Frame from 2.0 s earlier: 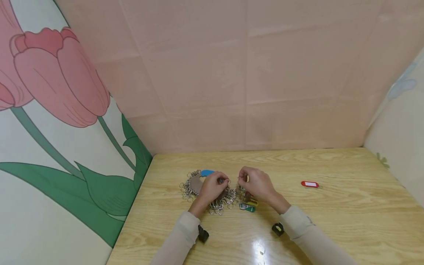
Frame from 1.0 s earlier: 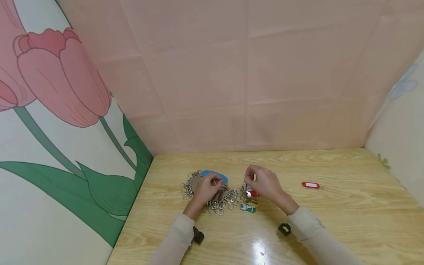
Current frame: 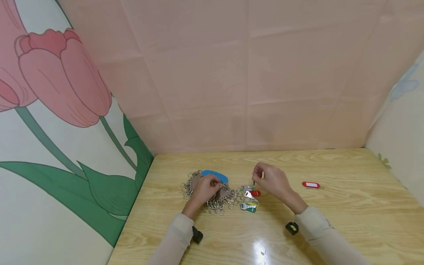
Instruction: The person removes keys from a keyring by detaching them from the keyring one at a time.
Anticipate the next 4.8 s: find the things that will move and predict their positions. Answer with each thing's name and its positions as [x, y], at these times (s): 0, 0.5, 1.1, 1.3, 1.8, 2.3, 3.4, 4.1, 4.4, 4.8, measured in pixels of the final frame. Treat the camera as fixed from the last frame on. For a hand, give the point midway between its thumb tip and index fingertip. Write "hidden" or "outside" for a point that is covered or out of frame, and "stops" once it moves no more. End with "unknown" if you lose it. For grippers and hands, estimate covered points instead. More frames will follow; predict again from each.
key with black tag: [254, 183] [257, 181] [259, 181] [260, 181] [264, 181] [270, 181] [289, 181] [296, 180] [298, 182] [303, 184]
left hand: [228, 184] [228, 183] [230, 182] [231, 182] [235, 181] [239, 182] [246, 184] [247, 186] stops
right hand: [263, 176] [266, 175] [269, 175] [270, 174] [275, 174] [281, 175] [300, 175] [311, 177] [315, 179] [320, 182]

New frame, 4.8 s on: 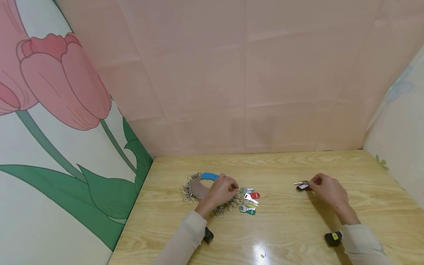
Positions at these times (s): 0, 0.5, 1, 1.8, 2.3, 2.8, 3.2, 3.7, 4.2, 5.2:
right hand: [319, 183] [320, 183] [312, 181] [291, 181] [273, 184] [257, 188] [251, 189] stops

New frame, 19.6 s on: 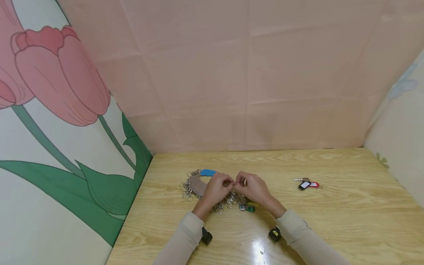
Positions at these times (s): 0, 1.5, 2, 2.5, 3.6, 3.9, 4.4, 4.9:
key with green tag: hidden [244, 185] [248, 181] [253, 180] [267, 177] [271, 176] [279, 176] [286, 176]
left hand: [242, 184] [240, 184] [238, 184] [236, 184] [232, 185] [230, 185] stops
right hand: [244, 186] [253, 182] [257, 178] [262, 177] [278, 174] [282, 173] [289, 173] [296, 173]

